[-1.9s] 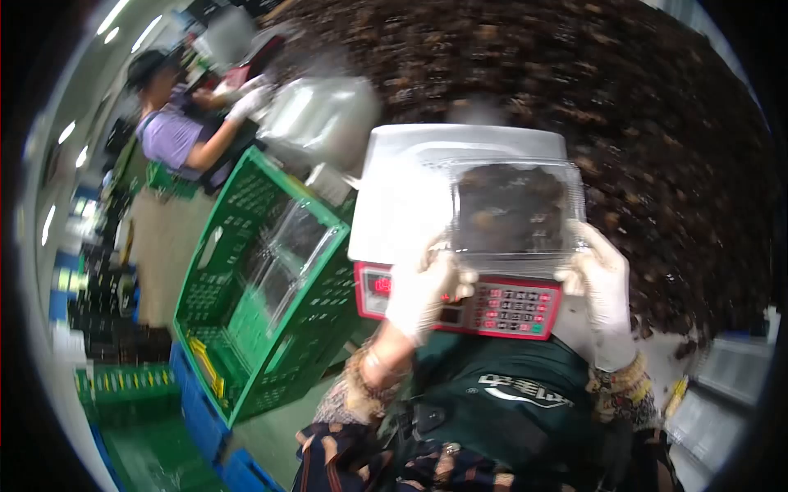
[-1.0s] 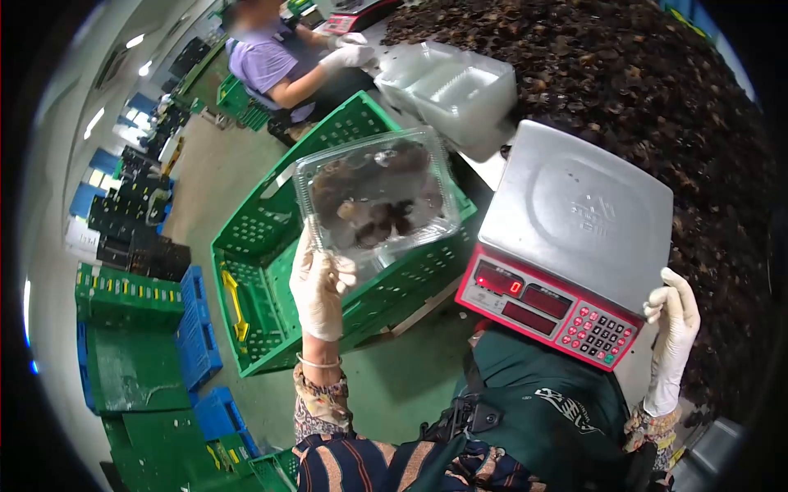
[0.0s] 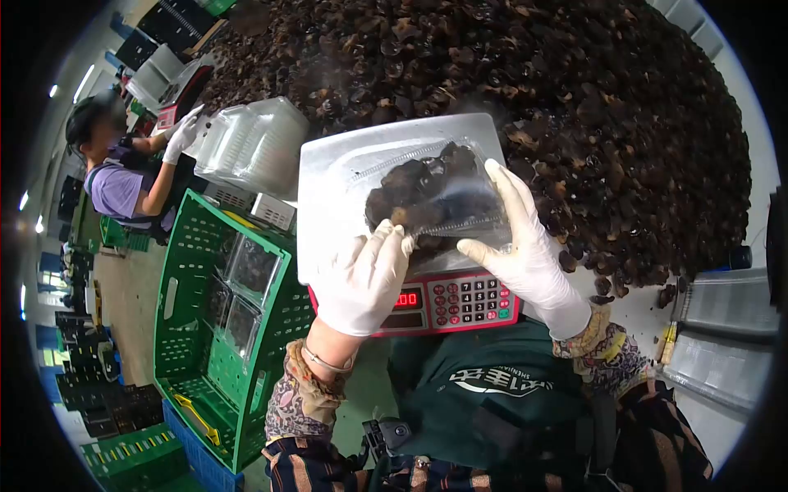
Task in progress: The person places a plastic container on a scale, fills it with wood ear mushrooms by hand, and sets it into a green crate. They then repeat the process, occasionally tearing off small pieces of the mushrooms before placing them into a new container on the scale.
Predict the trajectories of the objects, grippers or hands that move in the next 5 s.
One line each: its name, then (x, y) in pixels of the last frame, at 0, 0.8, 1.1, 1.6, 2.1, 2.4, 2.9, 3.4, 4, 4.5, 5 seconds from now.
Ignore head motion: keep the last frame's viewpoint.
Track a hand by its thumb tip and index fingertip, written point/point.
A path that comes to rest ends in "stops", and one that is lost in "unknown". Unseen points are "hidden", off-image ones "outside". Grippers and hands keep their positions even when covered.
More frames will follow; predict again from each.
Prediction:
wood ear mushroom with pale stem: hidden (399, 231) (407, 205) (435, 236) hidden hidden hidden hidden hidden hidden hidden
left hand: (401, 245)/(398, 231) (280, 221)/(276, 202) (331, 253)/(313, 228) (409, 243)/(415, 216) (336, 235)/(341, 207) (337, 238)/(336, 210) (303, 256)/(299, 229) (278, 253)/(282, 233) (279, 253)/(287, 231) (406, 245)/(378, 197) (300, 167)/(295, 152)
right hand: (466, 246)/(494, 165) (421, 217)/(423, 193) (425, 202)/(424, 186) (459, 239)/(456, 218) (626, 375)/(629, 372) (594, 272)/(589, 260) (552, 197)/(551, 183) (584, 128)/(566, 133) (542, 162)/(540, 146) (440, 207)/(434, 149) (540, 189)/(525, 205)

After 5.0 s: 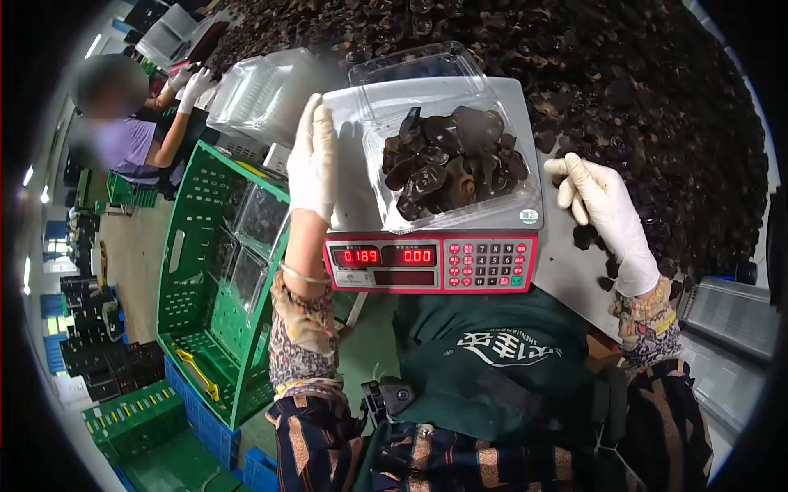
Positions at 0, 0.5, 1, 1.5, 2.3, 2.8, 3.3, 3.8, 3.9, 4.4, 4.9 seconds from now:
clear plastic clamshell container: (453, 160) (462, 147) (470, 145) (191, 287) (220, 318) hidden hidden hidden hidden hidden hidden
clear plastic clamshell container: hidden hidden hidden hidden hidden hidden hidden hidden hidden (452, 129) (493, 140)
brown wood ear mushroom piece: hidden hidden hidden hidden hidden hidden hidden (551, 110) (547, 105) (631, 181) (610, 234)
left hand: (321, 114)/(316, 100) (396, 195)/(377, 157) (406, 190)/(407, 160) (182, 325)/(176, 316) (228, 294)/(238, 300) (221, 285)/(220, 293) (271, 127)/(255, 97) (254, 132)/(242, 125) (248, 111)/(236, 107) (415, 219)/(425, 167) (603, 245)/(622, 217)
right hand: (567, 158)/(549, 173) (551, 173)/(538, 188) (540, 175)/(533, 184) (562, 187)/(547, 184) (587, 192)/(575, 191) (592, 202)/(579, 201) (625, 201)/(618, 196) (555, 119)/(568, 117) (554, 116)/(564, 121) (633, 191)/(625, 193) (624, 251)/(616, 241)

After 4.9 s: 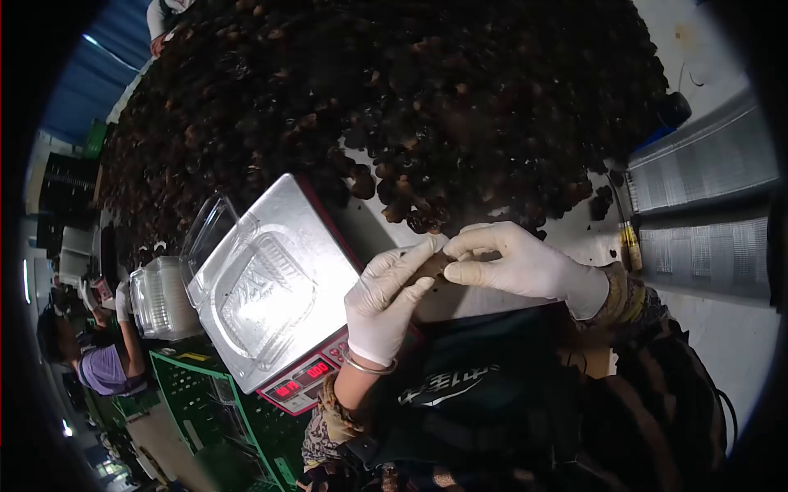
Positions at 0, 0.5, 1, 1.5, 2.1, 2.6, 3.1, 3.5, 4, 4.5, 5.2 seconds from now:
brown wood ear mushroom piece: (437, 262) (450, 290) (420, 370) (448, 365) (443, 354) (408, 367) (256, 306) (254, 305) hidden hidden hidden
light brown wood ear mushroom piece: hidden hidden hidden hidden hidden hidden (469, 239) (452, 303) (454, 304) (455, 324) (457, 332)
left hand: (431, 284)/(429, 245) (433, 312)/(428, 276) (388, 334)/(447, 310) (447, 327)/(479, 326) (425, 311)/(469, 311) (402, 331)/(441, 328) (259, 311)/(237, 280) (440, 302)/(448, 281) (423, 292)/(452, 282) (450, 296)/(473, 300) (457, 312)/(479, 289)
right hand: (449, 282)/(443, 268) (458, 286)/(446, 284) (441, 267)/(453, 263) (461, 275)/(461, 260) (438, 267)/(444, 261) (426, 199)/(432, 194) (478, 229)/(476, 230) (464, 294)/(464, 291) (471, 232)/(473, 227) (442, 220)/(439, 213) (514, 280)/(518, 275)

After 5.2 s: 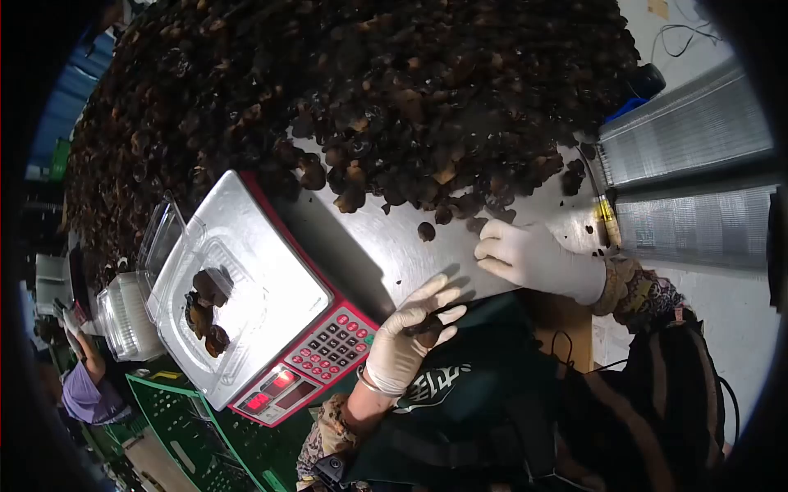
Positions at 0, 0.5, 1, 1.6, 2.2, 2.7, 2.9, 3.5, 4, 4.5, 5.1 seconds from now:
light brown wood ear mushroom piece: (425, 328) (444, 303) (447, 306) (450, 322) (451, 323) (434, 324) (231, 332) hidden hidden hidden hidden
dark wood ear mushroom pieces: hidden hidden hidden hidden hidden hidden hidden (486, 244) (488, 239) (442, 305) (437, 313)
left hand: (422, 307)/(446, 278) (427, 276)/(454, 272) (437, 278)/(466, 272) (441, 288)/(466, 290) (449, 289)/(457, 269) (427, 297)/(433, 292) (208, 333)/(205, 313) (457, 333)/(484, 306) (493, 311)/(498, 299) (431, 278)/(458, 276) (423, 284)/(443, 288)
right hand: (484, 266)/(488, 260) (461, 229)/(459, 211) (458, 220)/(442, 207) (480, 216)/(476, 204) (479, 259)/(471, 256) (491, 240)/(483, 230) (487, 245)/(479, 235) (528, 260)/(526, 255) (488, 254)/(483, 231) (463, 296)/(447, 283) (436, 219)/(430, 194)

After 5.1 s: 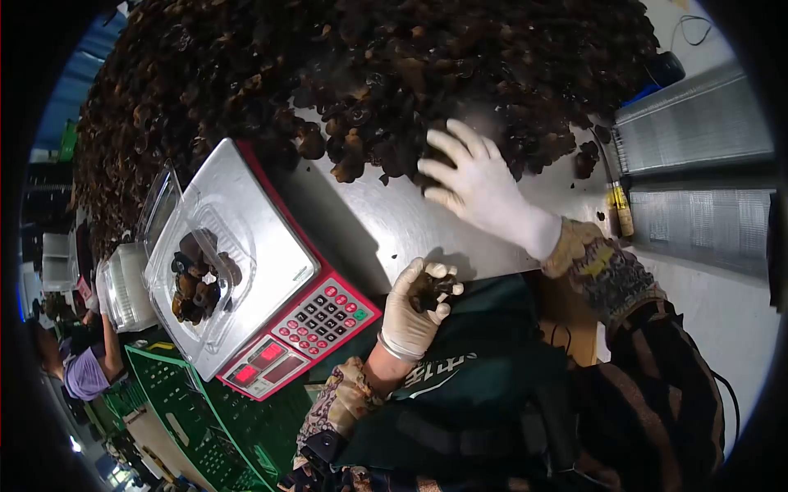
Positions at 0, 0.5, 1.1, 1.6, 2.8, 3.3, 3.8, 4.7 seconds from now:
dark wood ear mushroom pieces: (431, 292) (433, 304) hidden hidden (178, 298) hidden hidden hidden
left hand: (418, 259)/(440, 266) (429, 276)/(443, 277) (411, 231)/(406, 223) (417, 248)/(412, 214) (172, 288)/(164, 283) (411, 244)/(393, 217) (399, 225)/(422, 220) (265, 316)/(273, 297)
right hand: (435, 191)/(429, 164) (479, 201)/(471, 183) (474, 167)/(452, 149) (471, 179)/(459, 159) (443, 206)/(463, 203) (460, 206)/(461, 201) (456, 175)/(456, 149) (441, 185)/(448, 178)

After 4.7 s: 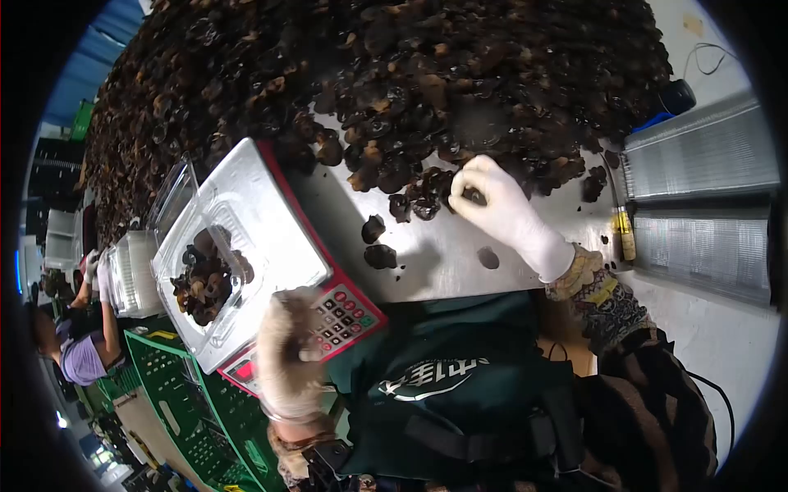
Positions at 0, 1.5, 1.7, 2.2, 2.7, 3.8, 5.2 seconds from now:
small dark wood ear mushroom piece: (373, 229) (373, 229) (373, 229) (371, 232) (378, 231) (399, 229) (416, 237)
left hand: (279, 316)/(289, 298) (207, 299)/(172, 264) (203, 307)/(170, 282) (168, 339)/(150, 315) (187, 340)/(173, 325) (189, 349)/(172, 338) (203, 341)/(178, 331)
right hand: (454, 201)/(461, 195) (319, 176)/(312, 160) (380, 232)/(369, 222) (384, 251)/(382, 234) (380, 251)/(361, 204) (398, 252)/(380, 212) (416, 258)/(394, 233)

